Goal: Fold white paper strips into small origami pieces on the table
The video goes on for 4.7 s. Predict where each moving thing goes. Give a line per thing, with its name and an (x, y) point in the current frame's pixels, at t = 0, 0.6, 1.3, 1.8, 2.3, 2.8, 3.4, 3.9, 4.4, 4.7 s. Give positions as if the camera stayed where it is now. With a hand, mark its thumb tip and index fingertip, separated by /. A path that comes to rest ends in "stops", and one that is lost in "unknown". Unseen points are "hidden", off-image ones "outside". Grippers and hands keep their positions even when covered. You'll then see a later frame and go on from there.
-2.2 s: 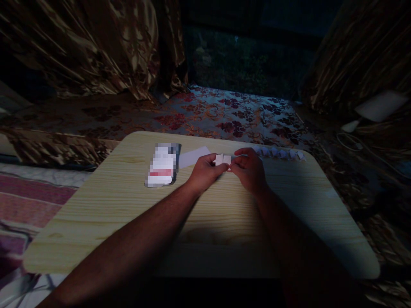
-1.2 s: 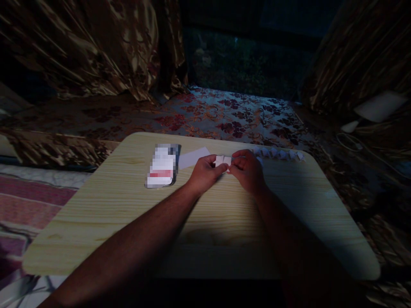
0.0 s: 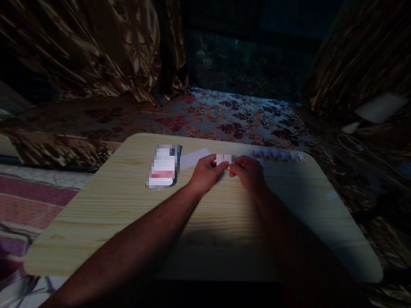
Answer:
small white folded origami paper: (224, 159) (225, 159) (223, 160) (223, 161) (225, 160) (226, 168) (228, 159) (229, 163) (229, 166) (229, 169)
left hand: (232, 164)/(229, 163) (232, 167)/(230, 163) (230, 166)/(229, 165) (231, 165)/(229, 165) (221, 153)/(222, 158) (228, 166)/(229, 160) (226, 160)/(218, 155) (229, 164)/(224, 160) (228, 166)/(226, 162) (228, 168)/(227, 165)

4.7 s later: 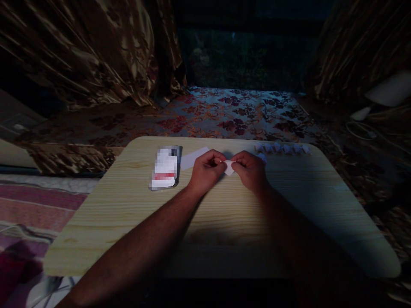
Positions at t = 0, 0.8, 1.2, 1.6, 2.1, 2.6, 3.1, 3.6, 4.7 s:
left hand: (228, 165)/(226, 162) (230, 164)/(227, 163) (229, 162)/(222, 155) (229, 163)/(223, 158) (228, 162)/(222, 156) (229, 163)/(222, 157) (229, 164)/(222, 160) stops

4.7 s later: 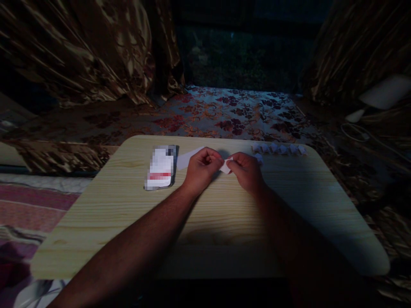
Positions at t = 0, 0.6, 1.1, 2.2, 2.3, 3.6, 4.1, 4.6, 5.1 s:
small white folded origami paper: (225, 167) (226, 167) (226, 167) (225, 171) (225, 170) (223, 171) (222, 170) (222, 170) (222, 158)

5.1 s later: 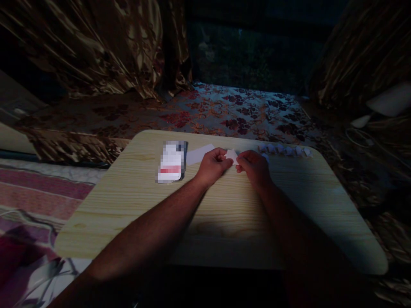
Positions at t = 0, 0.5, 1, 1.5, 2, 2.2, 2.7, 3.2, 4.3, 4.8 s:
small white folded origami paper: (232, 157) (232, 161) (232, 173) (229, 184) (228, 185) (227, 183) (228, 163) (233, 161) (233, 167) (233, 161)
left hand: (235, 162)/(230, 159) (234, 163)/(232, 161) (235, 164)/(231, 161) (225, 153)/(225, 157) (223, 157)/(224, 150) (224, 157)/(224, 151) (224, 149)/(228, 152) (235, 164)/(233, 157) (234, 162)/(232, 160) (237, 163)/(232, 155)
right hand: (236, 159)/(238, 160) (236, 162)/(238, 158) (236, 163)/(237, 159) (233, 168)/(233, 171) (231, 196)/(225, 184) (230, 190)/(225, 183) (234, 162)/(235, 164) (235, 164)/(235, 159) (239, 165)/(236, 164) (236, 162)/(237, 161)

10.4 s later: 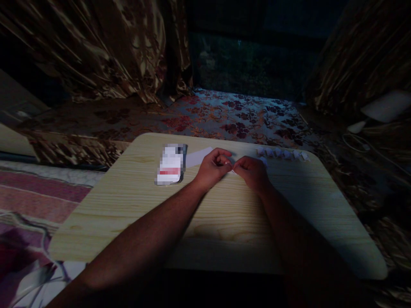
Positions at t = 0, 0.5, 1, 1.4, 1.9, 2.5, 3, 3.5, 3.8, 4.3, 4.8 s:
small white folded origami paper: (232, 169) (230, 171) (230, 168) (233, 166) (233, 169) (233, 168) (232, 170) (232, 171) (232, 170) (233, 168) (233, 160)
left hand: (234, 167)/(230, 157) (234, 168)/(227, 157) (233, 164)/(226, 156) (234, 164)/(229, 162) (233, 166)/(228, 166) (233, 165)/(230, 165) (234, 165)/(230, 167) (234, 167)/(231, 168) (234, 165)/(231, 167) (233, 163)/(228, 164) (235, 164)/(231, 156)

